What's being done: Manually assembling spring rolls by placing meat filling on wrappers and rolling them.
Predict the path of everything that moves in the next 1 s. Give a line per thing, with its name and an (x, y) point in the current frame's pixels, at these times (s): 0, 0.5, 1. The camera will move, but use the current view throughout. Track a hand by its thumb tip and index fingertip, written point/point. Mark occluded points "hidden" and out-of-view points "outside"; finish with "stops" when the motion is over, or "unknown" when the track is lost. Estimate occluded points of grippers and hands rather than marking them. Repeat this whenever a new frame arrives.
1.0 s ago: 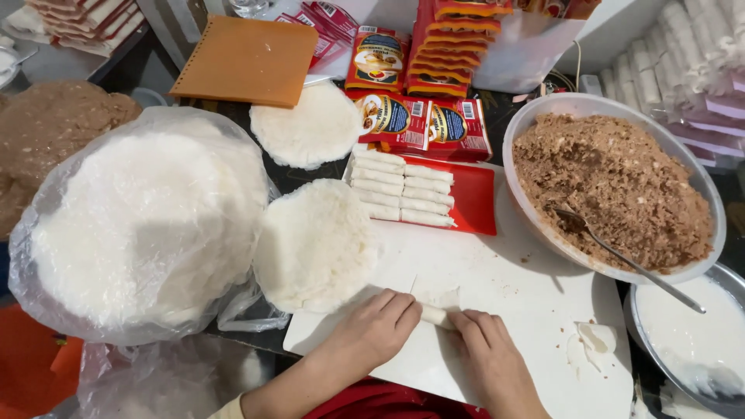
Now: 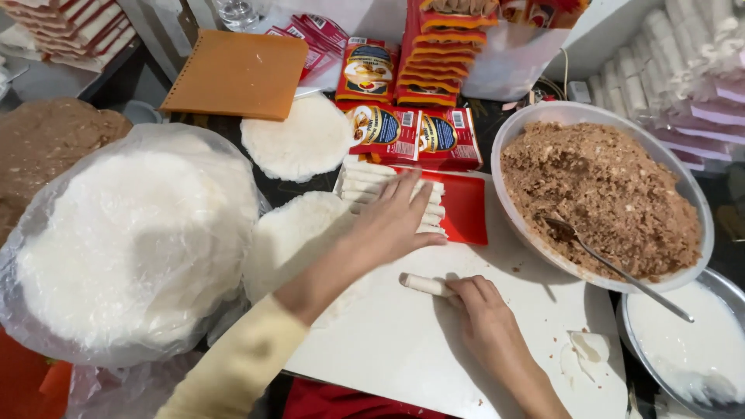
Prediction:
white spring roll: (430, 285) (509, 297) hidden
red tray of spring rolls: (411, 205) (450, 307) (450, 322)
left hand: (445, 240)/(428, 186) (465, 377)/(468, 272) (480, 378)/(474, 286)
right hand: (452, 301)/(449, 286) (524, 321)/(524, 307) (499, 319)/(483, 294)

